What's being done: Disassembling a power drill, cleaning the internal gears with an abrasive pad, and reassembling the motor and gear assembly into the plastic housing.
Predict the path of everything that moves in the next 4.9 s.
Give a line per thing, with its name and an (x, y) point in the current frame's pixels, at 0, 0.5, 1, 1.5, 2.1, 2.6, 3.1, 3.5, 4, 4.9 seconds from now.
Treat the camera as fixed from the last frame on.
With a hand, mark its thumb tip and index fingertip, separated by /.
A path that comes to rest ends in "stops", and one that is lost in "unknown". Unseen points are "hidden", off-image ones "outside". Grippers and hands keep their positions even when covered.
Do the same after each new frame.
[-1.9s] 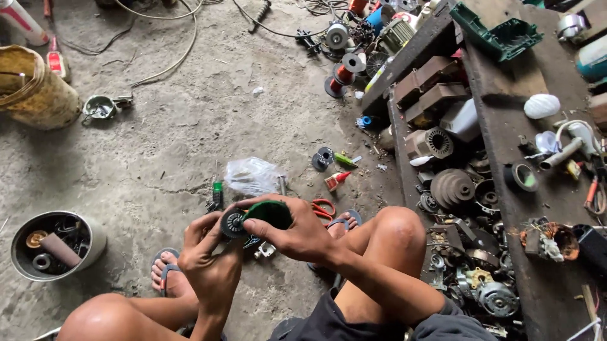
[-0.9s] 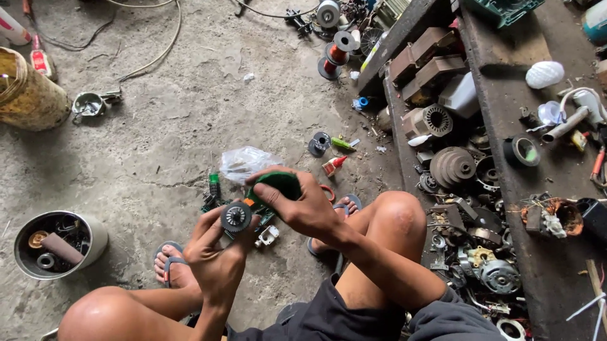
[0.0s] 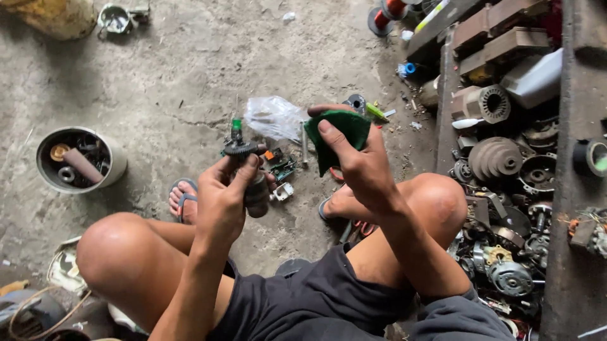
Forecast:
metal drill chuck with spindle and gear: (251, 180) (262, 193) (263, 202) (263, 209) (242, 190) (242, 164) (246, 144) (253, 156) (259, 157) (277, 160)
green abrasive pad: (340, 135) (328, 143) (311, 170) (310, 175) (299, 162) (292, 145) (296, 139) (295, 143) (303, 147) (314, 169)
left hand: (252, 156)/(259, 160) (242, 171)/(273, 159) (248, 172)/(276, 196) (254, 186)/(274, 210) (242, 229)/(250, 175) (247, 203)/(238, 158) (247, 152)/(220, 137) (252, 179)/(236, 152) (256, 178)/(237, 152) (273, 189)/(253, 156)
right hand: (322, 128)/(312, 114) (309, 141)/(298, 126) (279, 211)/(277, 155) (274, 209)/(287, 173) (259, 200)/(275, 167) (242, 175)/(267, 147) (238, 162)/(277, 138) (252, 168)/(275, 142) (261, 181)/(290, 141) (274, 180)/(307, 161)

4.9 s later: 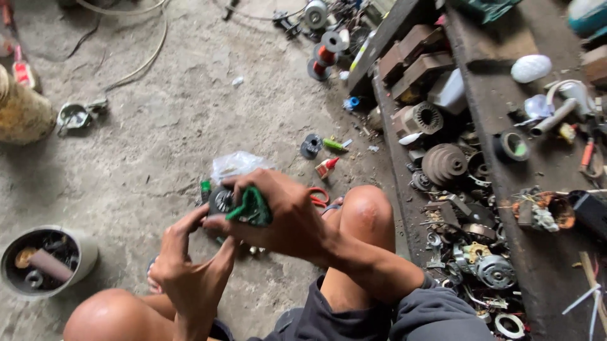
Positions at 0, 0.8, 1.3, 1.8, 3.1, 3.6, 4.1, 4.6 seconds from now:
metal drill chuck with spindle and gear: (221, 206) (229, 212) (223, 210) (227, 227) (244, 224) (255, 210) (241, 208) (240, 214)
green abrasive pad: (249, 207) (262, 201) (249, 210) (252, 226) (276, 211) (299, 177) (291, 176) (289, 180)
left hand: (229, 232)/(202, 206) (240, 238)/(211, 212) (224, 230)/(204, 211) (246, 245)/(234, 204) (244, 261)/(247, 214) (202, 208)/(263, 227) (191, 221)/(218, 192) (204, 221)/(213, 196)
right hand: (214, 225)/(240, 202) (235, 235)/(251, 207) (215, 236)/(236, 213) (228, 249)/(243, 227) (241, 244)/(260, 222) (252, 193)/(291, 180) (250, 180)/(286, 175) (240, 197)/(280, 186)

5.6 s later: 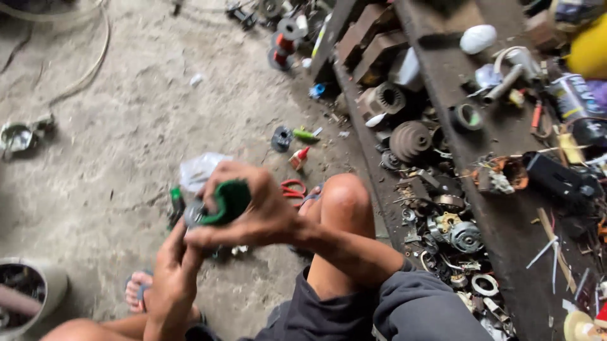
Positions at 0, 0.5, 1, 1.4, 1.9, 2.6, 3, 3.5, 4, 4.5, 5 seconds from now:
metal drill chuck with spindle and gear: (197, 216) (191, 249) (185, 259) (158, 238) (134, 225) (134, 240) (138, 240) (141, 243) (122, 267) (127, 286) (131, 286)
green abrasive pad: (228, 201) (215, 221) (221, 218) (252, 158) (172, 230) (180, 264) (218, 240) (213, 241) (202, 262) (206, 272) (211, 265)
right hand: (195, 239)/(217, 215) (207, 252)/(191, 227) (213, 240)/(203, 222) (231, 156)/(223, 146) (171, 226)/(148, 203) (170, 283)/(144, 264) (220, 251)/(183, 232) (187, 251)/(197, 242) (186, 265)/(185, 261) (195, 289)/(194, 271) (199, 272)/(193, 260)

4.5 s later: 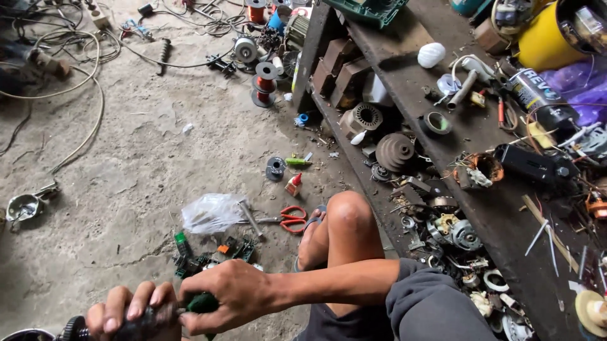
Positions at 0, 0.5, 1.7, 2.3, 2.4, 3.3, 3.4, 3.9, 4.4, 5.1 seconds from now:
metal drill chuck with spindle and gear: (128, 329) (131, 328) (151, 288) (162, 274) (161, 275) (140, 296) (146, 293) (155, 290) (171, 284) (144, 278)
green abrasive pad: (201, 304) (207, 298) (209, 290) (218, 279) (218, 278) (167, 292) (173, 279) (190, 283) (189, 285) (202, 215)
left hand: (91, 325)/(95, 338) outside (95, 305)/(116, 316) (121, 300)/(133, 293) (117, 299)/(131, 292) (99, 299)/(120, 311) (111, 295)/(125, 301) (131, 284)/(162, 300) (146, 287)/(154, 244) (95, 280)/(128, 278)
right hand: (191, 321)/(189, 305) (195, 305)/(189, 295) (205, 261)/(199, 257) (213, 251)/(206, 246) (209, 251)/(202, 250) (168, 299)/(141, 281) (166, 303)/(154, 264) (181, 297)/(158, 273) (178, 288)/(159, 270) (182, 217)/(169, 214)

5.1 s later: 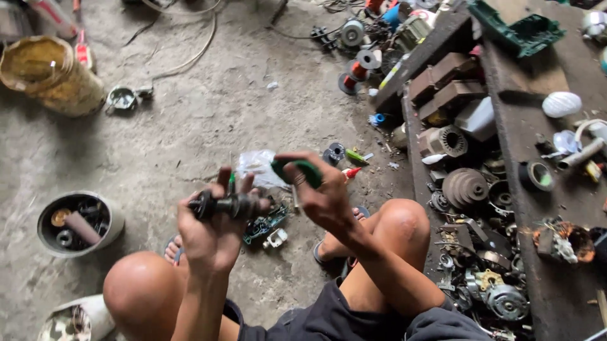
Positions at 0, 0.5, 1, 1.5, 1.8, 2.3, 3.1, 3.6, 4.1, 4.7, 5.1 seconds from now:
metal drill chuck with spindle and gear: (230, 206) (229, 206) (245, 221) (229, 226) (250, 229) (256, 224) (250, 224) (240, 214) (258, 234) (231, 223) (252, 232)
green abrasive pad: (298, 171) (256, 210) (270, 223) (272, 218) (275, 210) (283, 189) (291, 181) (292, 203) (282, 201) (264, 233) (278, 203)
left hand: (193, 190)/(219, 200) (194, 192)/(223, 166) (235, 211)/(269, 191) (215, 217)/(253, 195) (244, 218)/(277, 202) (249, 213)/(279, 210) (237, 215)/(259, 195) (209, 204)/(221, 221) (252, 223)/(277, 233) (252, 221)/(280, 222) (247, 224)/(272, 234)
right hand: (281, 166)/(272, 159) (245, 213)/(234, 185) (253, 218)/(258, 203) (249, 218)/(250, 197) (261, 209)/(257, 194) (257, 181)/(268, 170) (268, 164)/(274, 155) (263, 187)/(271, 175) (259, 195)/(264, 181) (245, 221)/(246, 211) (259, 196)/(260, 188)

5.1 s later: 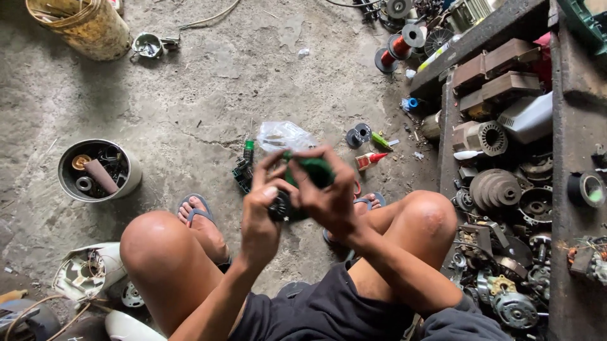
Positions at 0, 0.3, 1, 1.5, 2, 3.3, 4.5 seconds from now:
metal drill chuck with spindle and gear: (279, 204) (255, 192) (265, 179) (256, 178) (269, 199) (210, 188) (124, 196)
green abrasive pad: (309, 176) (298, 194) (334, 149) (264, 255) (321, 188) (306, 152) (270, 153)
left hand: (275, 195)/(299, 208) (245, 179)/(269, 198) (229, 160)/(240, 176) (213, 161)/(217, 180) (236, 173)/(252, 160) (174, 168)/(190, 167) (82, 179)/(109, 165)
right hand: (290, 167)/(292, 158) (277, 180)/(279, 171) (333, 143)/(326, 131) (256, 252)/(241, 240) (312, 188)/(290, 163) (288, 155)/(284, 146) (279, 166)/(290, 163)

